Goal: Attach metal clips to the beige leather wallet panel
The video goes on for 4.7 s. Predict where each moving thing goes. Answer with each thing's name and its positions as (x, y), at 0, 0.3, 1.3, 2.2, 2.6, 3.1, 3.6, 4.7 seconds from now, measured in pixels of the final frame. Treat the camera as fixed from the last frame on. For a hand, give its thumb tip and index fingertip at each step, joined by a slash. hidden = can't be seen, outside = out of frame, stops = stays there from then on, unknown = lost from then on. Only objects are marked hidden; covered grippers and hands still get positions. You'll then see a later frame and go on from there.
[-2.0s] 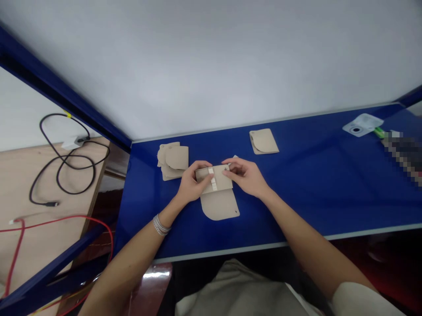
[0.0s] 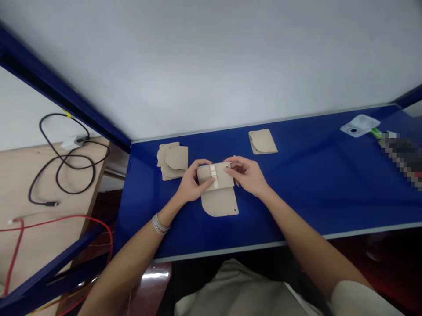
beige leather wallet panel with fitted clip: (218, 190) (217, 190) (217, 190) (217, 189) (216, 189) (216, 188) (215, 189) (204, 181)
left hand: (215, 179)/(211, 164) (215, 180)/(211, 163) (214, 178)/(211, 164) (215, 182)/(211, 162) (215, 180)/(211, 163) (215, 180)/(211, 163) (213, 179)/(211, 162) (195, 167)/(196, 155)
right hand: (227, 169)/(225, 163) (226, 170)/(224, 165) (225, 171)/(223, 165) (227, 168)/(225, 163) (227, 168)/(225, 163) (227, 168)/(225, 163) (227, 169)/(224, 164) (251, 158)/(247, 151)

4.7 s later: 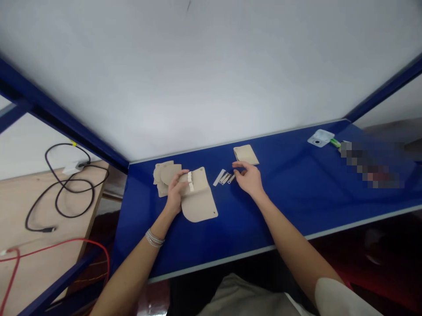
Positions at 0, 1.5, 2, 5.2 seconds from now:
beige leather wallet panel with fitted clip: (197, 195) (199, 199) (205, 206) (204, 213)
thin metal clip strip: (231, 179) (232, 177) (233, 177) (241, 187)
left hand: (188, 182)/(188, 171) (195, 183)/(193, 176) (200, 188)/(199, 184) (201, 188)/(200, 186)
right hand: (237, 171)/(233, 165) (236, 178)/(230, 169) (237, 177)/(230, 167) (322, 88)/(289, 92)

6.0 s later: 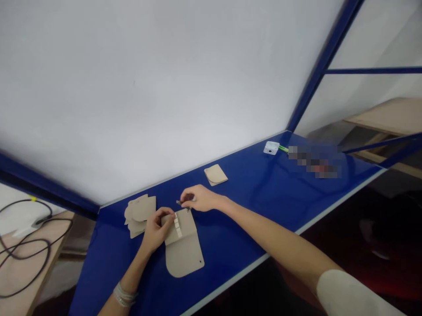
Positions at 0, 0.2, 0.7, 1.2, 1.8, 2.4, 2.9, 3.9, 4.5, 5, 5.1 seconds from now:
thin metal clip strip: (181, 203) (173, 209) (176, 215) (176, 213) (177, 211) (177, 212) (178, 212) (179, 214) stops
left hand: (174, 217)/(174, 216) (174, 218)/(174, 216) (177, 217)/(177, 213) (178, 216)/(178, 212) (178, 216)/(178, 211) (177, 216)/(178, 213) (178, 216)/(179, 214) (178, 218)/(180, 218) (178, 218)/(178, 225) (177, 218)/(178, 221) (177, 217)/(178, 221)
right hand: (184, 208)/(182, 205) (177, 211)/(175, 209) (180, 215)/(179, 214) (180, 213)/(179, 212) (180, 214)/(177, 212) (181, 214)/(177, 212) (181, 214)/(177, 212) (182, 208)/(180, 206) (183, 204)/(181, 202) (182, 213)/(179, 210) (183, 213)/(178, 210)

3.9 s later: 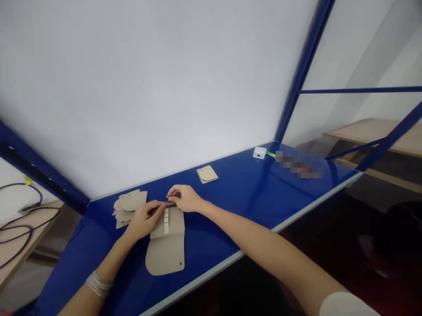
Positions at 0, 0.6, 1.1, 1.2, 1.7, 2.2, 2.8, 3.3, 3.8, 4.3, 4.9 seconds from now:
thin metal clip strip: (167, 204) (170, 204) (167, 205) (167, 205) (167, 204) (163, 202) (162, 195) (162, 196) (167, 198) stops
left hand: (166, 206)/(168, 209) (166, 206)/(165, 215) (165, 206)/(166, 212) (165, 206)/(166, 212) (165, 204)/(167, 209) (161, 200)/(163, 209) (155, 197)/(159, 201) (155, 199)/(157, 205) (160, 201)/(159, 212) (162, 204)/(163, 212) (163, 204)/(167, 209)
right hand: (171, 199)/(169, 197) (172, 196)/(171, 194) (171, 204)/(168, 201) (171, 204)/(168, 201) (171, 203)/(166, 204) (174, 199)/(169, 199) (173, 189)/(178, 194) (168, 195)/(179, 199) (176, 194)/(182, 196) (179, 192)/(181, 194) (179, 192)/(181, 194)

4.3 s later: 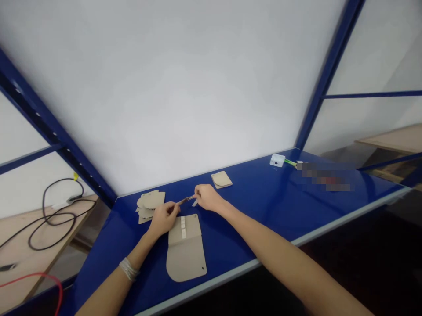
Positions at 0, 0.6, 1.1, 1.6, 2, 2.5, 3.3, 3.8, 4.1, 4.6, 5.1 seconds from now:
right hand: (194, 195)/(196, 197) (195, 195)/(196, 197) (193, 195)/(196, 198) (192, 197)/(191, 196) (190, 195)/(190, 196) (191, 195)/(190, 196) (187, 199)/(185, 199) (190, 195)/(188, 196) (189, 196)/(186, 197) stops

